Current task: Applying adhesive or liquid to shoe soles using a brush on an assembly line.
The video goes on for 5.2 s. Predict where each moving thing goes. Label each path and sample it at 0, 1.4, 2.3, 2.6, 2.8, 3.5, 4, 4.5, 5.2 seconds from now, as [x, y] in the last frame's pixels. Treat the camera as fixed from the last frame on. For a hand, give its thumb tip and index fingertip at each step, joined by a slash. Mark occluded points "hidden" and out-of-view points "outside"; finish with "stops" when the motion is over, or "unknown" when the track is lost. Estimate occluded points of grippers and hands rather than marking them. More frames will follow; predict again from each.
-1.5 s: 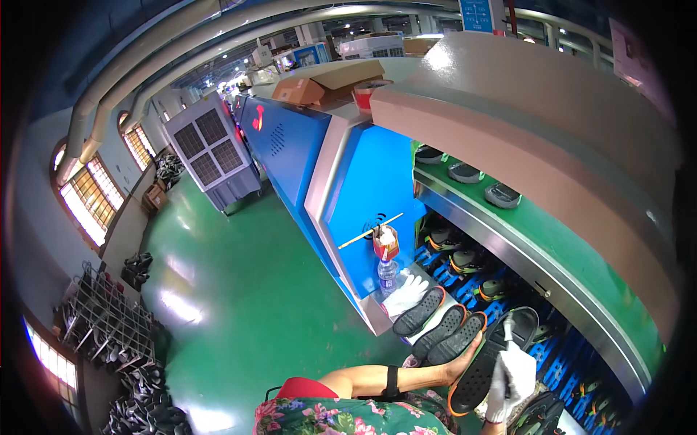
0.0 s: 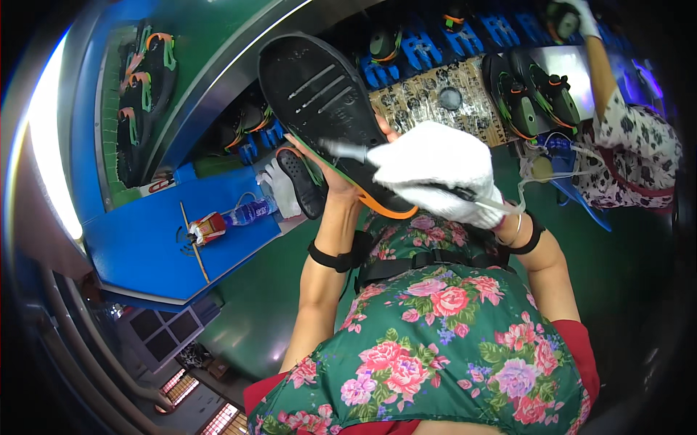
glue brush with feed tube: [403, 170] [409, 209] [425, 196] [396, 215] [428, 198] [423, 226] [407, 218] [445, 150] [427, 166]
black sole with orange heel: [332, 122] [303, 120] [303, 111] [314, 107] [313, 107] [358, 125] [399, 128] [396, 142] [384, 148]
left hand: [281, 146]/[373, 121] [249, 152]/[353, 111] [263, 133]/[352, 108] [253, 146]/[352, 101] [252, 146]/[355, 99] [274, 120]/[385, 110] [341, 97]/[406, 117] [379, 136]/[410, 127] [342, 158]/[393, 134]
right hand: [400, 183]/[382, 172] [407, 217]/[397, 208] [417, 207]/[412, 196] [395, 235]/[385, 222] [425, 208]/[420, 197] [420, 238]/[410, 236] [418, 240]/[401, 239] [439, 155]/[431, 144] [423, 174]/[419, 165]

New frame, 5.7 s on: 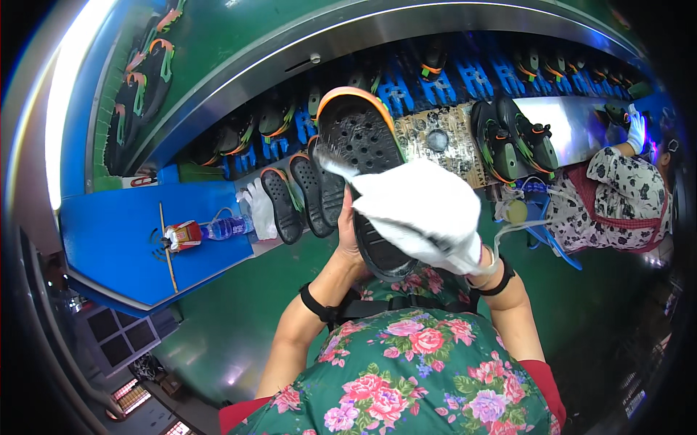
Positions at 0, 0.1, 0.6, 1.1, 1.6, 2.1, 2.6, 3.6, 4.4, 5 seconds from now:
glue brush with feed tube: [381, 201] [396, 182] [375, 210] [389, 206] [401, 231] [388, 256] [390, 272] [386, 200] [433, 189] [455, 198]
black sole with orange heel: [366, 169] [364, 186] [344, 155] [319, 139] [321, 142] [344, 144] [367, 156] [321, 172] outside outside
left hand: [335, 193]/[379, 173] [331, 188]/[378, 170] [313, 169]/[377, 142] [288, 149]/[366, 114] [276, 151]/[342, 108] [285, 149]/[378, 131] [311, 141]/[374, 139] [277, 186]/[339, 162] outside outside
right hand: [393, 222]/[371, 200] [401, 214]/[381, 188] [381, 223]/[370, 213] [377, 225]/[362, 207] [391, 241]/[384, 234] [384, 264]/[372, 256] [392, 280]/[373, 274] [378, 216]/[369, 202] [426, 193]/[422, 177] [454, 202]/[450, 185]

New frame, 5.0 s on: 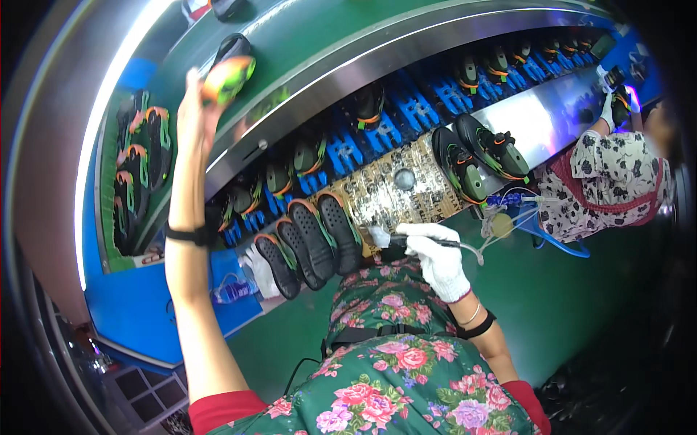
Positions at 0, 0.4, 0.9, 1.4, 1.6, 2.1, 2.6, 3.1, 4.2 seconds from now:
glue brush with feed tube: [414, 240] [372, 248] [375, 237] [359, 232] [356, 233] [381, 226] [382, 223] [378, 217] [360, 264]
black sole with orange heel: [229, 72] [283, 219] [361, 246] [353, 247] [370, 245] [378, 250] [381, 247] [376, 242] [371, 247]
left hand: [197, 74]/[217, 76] [277, 236]/[289, 233] [340, 256]/[384, 235] [311, 250]/[353, 228] [323, 251]/[380, 225] [338, 258]/[396, 241] [349, 259]/[395, 241] [346, 258]/[391, 238] [333, 259]/[378, 242]
right hand: [413, 244]/[407, 229] [384, 253]/[371, 236] [378, 241]/[370, 217] [363, 236]/[354, 227] [359, 230]/[347, 226] [386, 235]/[379, 228] [387, 230]/[383, 225] [382, 227]/[378, 219] [367, 280]/[358, 256]

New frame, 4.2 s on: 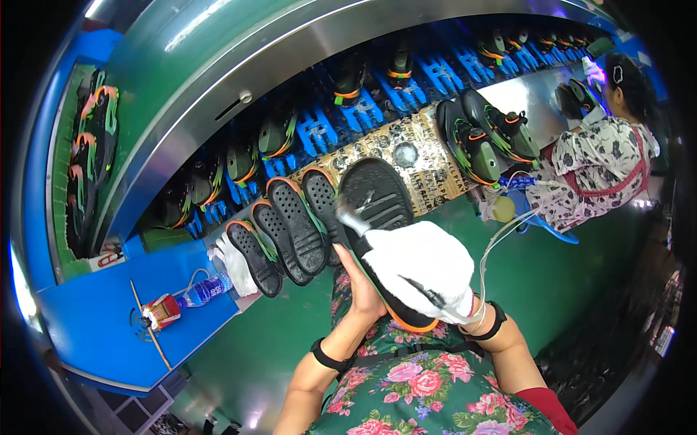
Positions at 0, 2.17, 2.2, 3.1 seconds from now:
glue brush with feed tube: [387, 252] [398, 228] [388, 229] [455, 233]
black sole with orange heel: [379, 231] [328, 197] [321, 194] [343, 126]
left hand: [333, 246]/[384, 224] [262, 213]/[358, 172] [257, 213]/[353, 170] [288, 139]/[370, 136]
right hand: [395, 273]/[385, 241] [399, 251]/[383, 240] [399, 247]/[382, 235] [434, 236]/[435, 215]

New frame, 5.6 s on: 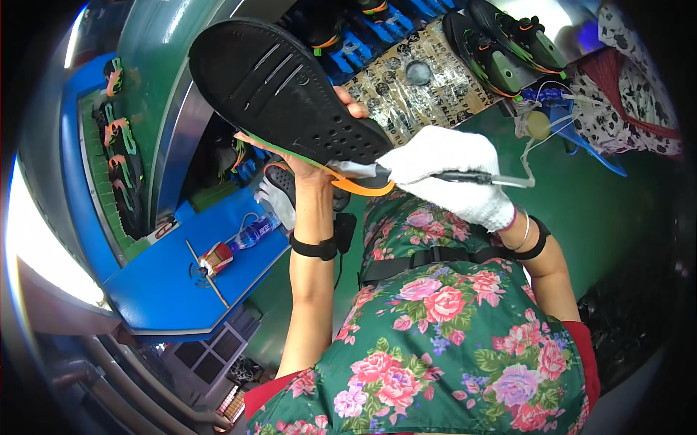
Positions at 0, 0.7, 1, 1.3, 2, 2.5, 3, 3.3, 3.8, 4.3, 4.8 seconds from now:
glue brush with feed tube: [412, 174] [407, 195] [413, 186] [414, 177] [417, 198] [418, 220] [401, 203] [402, 198] [410, 154] [389, 156] [379, 139]
black sole with orange heel: [292, 109] [283, 89] [288, 89] [291, 89] [287, 103] [337, 103] [374, 105] [373, 113] [379, 136] [348, 137] [368, 140]
left hand: [235, 144]/[316, 81] [221, 138]/[324, 75] [225, 136]/[315, 57] [229, 134]/[314, 58] [226, 144]/[326, 85] [236, 109]/[350, 60] [297, 88]/[381, 83] [306, 85]/[376, 90] [359, 148]/[383, 132] [312, 160]/[361, 115] [330, 151]/[375, 122]
right hand: [404, 187]/[397, 178] [405, 206]/[391, 196] [399, 212]/[387, 200] [411, 197]/[402, 183] [413, 201]/[403, 191] [415, 227]/[400, 222] [409, 222]/[391, 221] [407, 219]/[390, 215] [404, 160]/[388, 152] [390, 166]/[374, 158] [380, 185]/[347, 179]

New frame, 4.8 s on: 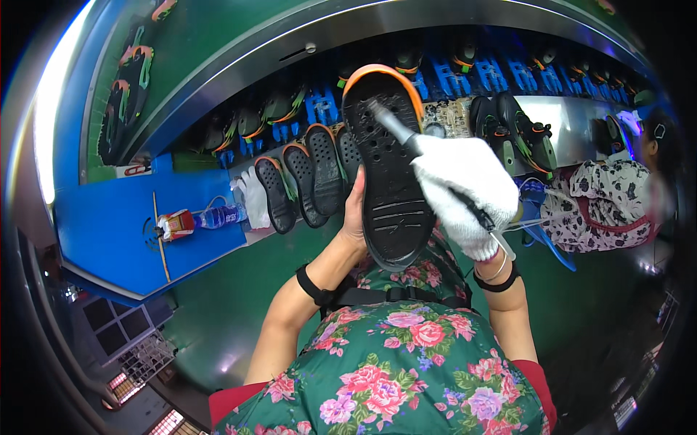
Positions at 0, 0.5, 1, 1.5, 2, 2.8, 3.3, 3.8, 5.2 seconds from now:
glue brush with feed tube: [432, 165] [396, 202] [400, 205] [409, 217] [395, 252] [388, 237] [402, 165] [407, 168] [444, 111]
black sole with orange heel: [390, 169] [368, 136] [333, 118] [337, 123] [352, 131] [392, 142] [346, 158] hidden hidden
left hand: [352, 164]/[402, 156] [335, 145]/[410, 134] [311, 133]/[381, 107] [295, 127]/[383, 101] [296, 120]/[393, 116] [339, 122]/[373, 129] [304, 163]/[365, 153] [138, 119]/[165, 83] [330, 110]/[336, 97]
right hand: [412, 203]/[398, 185] [401, 213]/[390, 193] [389, 226]/[382, 212] [396, 240]/[388, 227] [388, 262]/[378, 254] [389, 253]/[375, 245] [399, 171]/[396, 164] [408, 172]/[406, 157] [456, 110]/[446, 87]

